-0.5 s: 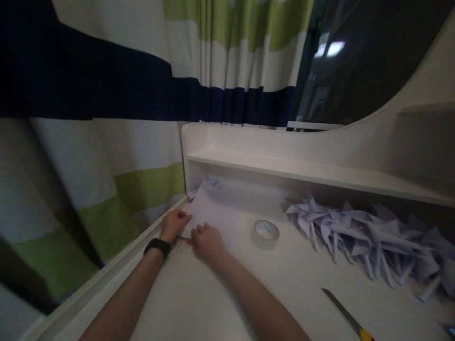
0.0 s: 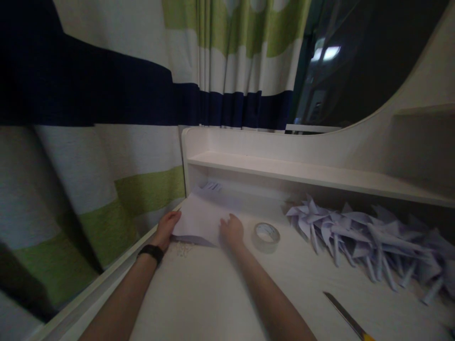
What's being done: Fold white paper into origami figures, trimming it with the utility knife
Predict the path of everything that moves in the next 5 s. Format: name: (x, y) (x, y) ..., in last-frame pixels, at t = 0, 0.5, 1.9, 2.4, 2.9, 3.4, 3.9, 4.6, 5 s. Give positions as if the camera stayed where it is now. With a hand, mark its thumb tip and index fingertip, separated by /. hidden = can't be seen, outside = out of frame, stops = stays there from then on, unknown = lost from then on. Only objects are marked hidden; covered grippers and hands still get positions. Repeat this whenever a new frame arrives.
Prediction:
white paper sheet: (201, 219) (199, 213) outside outside outside outside outside outside (345, 318)
right hand: (223, 220)/(228, 215) (219, 221)/(219, 221) outside outside outside unknown

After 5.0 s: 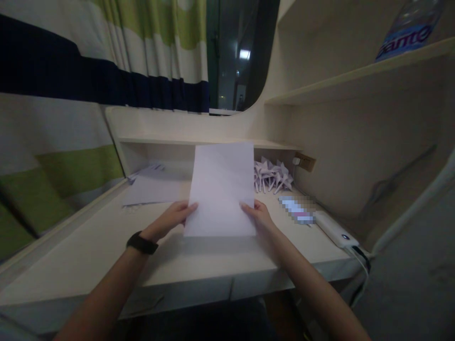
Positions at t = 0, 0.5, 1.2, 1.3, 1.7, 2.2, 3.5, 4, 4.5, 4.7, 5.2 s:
white paper sheet: (223, 189) (214, 203) (213, 209) (213, 211) (213, 209) (214, 208) (217, 209) (208, 204) (206, 222) (214, 229) (219, 229)
left hand: (199, 207)/(198, 216) (200, 199)/(202, 202) (201, 202)/(205, 205) (201, 203)/(205, 205) (200, 202)/(205, 203) (199, 201)/(203, 201) (194, 193)/(196, 191) (191, 191)/(193, 194) (200, 198)/(200, 202) (207, 202)/(207, 207) (204, 200)/(203, 197)
right hand: (243, 205)/(240, 202) (231, 205)/(228, 201) (232, 200)/(230, 199) (232, 200)/(230, 199) (233, 198)/(231, 198) (232, 201)/(231, 198) (237, 199)/(236, 193) (229, 205)/(227, 200) (229, 203)/(223, 196) (224, 203)/(220, 199) (223, 205)/(227, 196)

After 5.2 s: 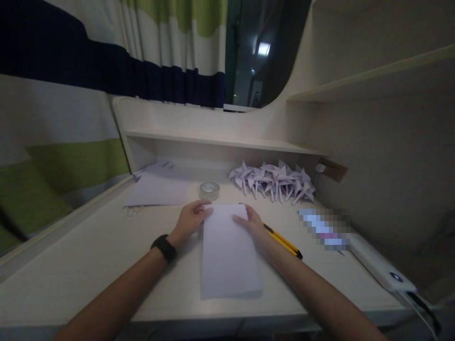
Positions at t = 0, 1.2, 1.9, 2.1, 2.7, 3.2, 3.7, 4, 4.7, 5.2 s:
right hand: (235, 217)/(240, 205) (238, 212)/(237, 212) (238, 212)/(237, 212) (239, 214)/(238, 214) (242, 208)/(241, 215) (241, 208)/(243, 216) (242, 208)/(244, 215) (245, 205)/(246, 215) (245, 206)/(247, 216) (241, 209)/(241, 217)

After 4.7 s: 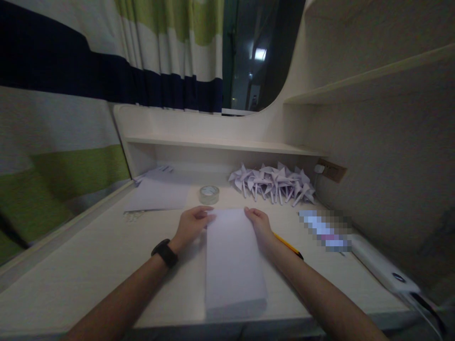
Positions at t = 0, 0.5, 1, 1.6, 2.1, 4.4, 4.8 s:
white paper sheet: (233, 254) (229, 252) (225, 201) (229, 226) (231, 242) (226, 236) (225, 235)
left hand: (215, 216)/(214, 211) (211, 211)/(211, 208) (209, 174)/(205, 173) (210, 180)/(204, 172) (213, 207)/(212, 204) (210, 206)/(208, 204) (208, 204)/(205, 201)
right hand: (245, 209)/(247, 218) (241, 211)/(241, 219) (243, 177)/(242, 178) (245, 184)/(246, 184) (241, 208)/(243, 211) unknown

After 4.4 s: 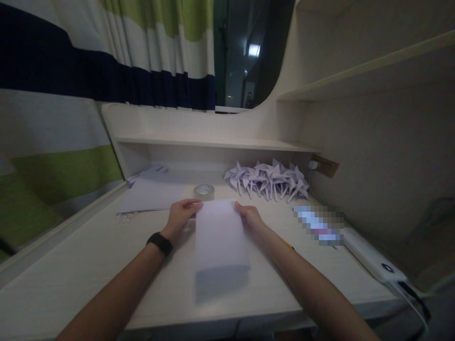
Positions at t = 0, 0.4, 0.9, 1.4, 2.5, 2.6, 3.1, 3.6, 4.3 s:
white paper sheet: (220, 234) (219, 232) (219, 228) (222, 227) (220, 262) (220, 264) (213, 265) (209, 269) (199, 257)
left hand: (204, 205)/(202, 202) (202, 202)/(200, 200) (199, 201)/(197, 199) (197, 198)/(198, 201) (206, 213)/(207, 222) (210, 217)/(208, 226) (209, 217)/(200, 225) (205, 221)/(195, 227) unknown

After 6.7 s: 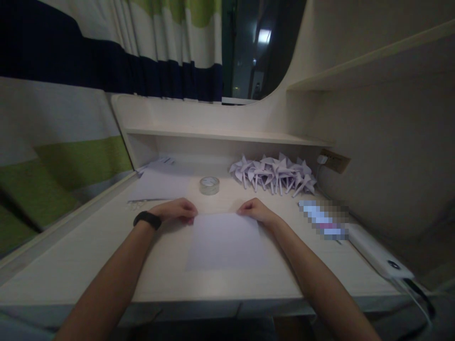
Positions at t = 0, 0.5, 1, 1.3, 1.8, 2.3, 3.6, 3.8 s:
white paper sheet: (226, 240) (214, 238) (222, 257) (217, 249) (205, 226) (222, 235) stops
left hand: (196, 218)/(191, 222) (216, 212)/(213, 217) (223, 221)/(222, 227) (216, 215)/(214, 221) (204, 204)/(198, 211) (213, 212)/(210, 219) (218, 210)/(216, 215) (218, 211)/(216, 215)
right hand: (237, 213)/(240, 216) (230, 213)/(233, 217) (229, 227)/(230, 232) (233, 224)/(239, 229) (239, 204)/(236, 203) (236, 203)/(243, 211) (238, 201)/(239, 200) (240, 199)/(241, 200)

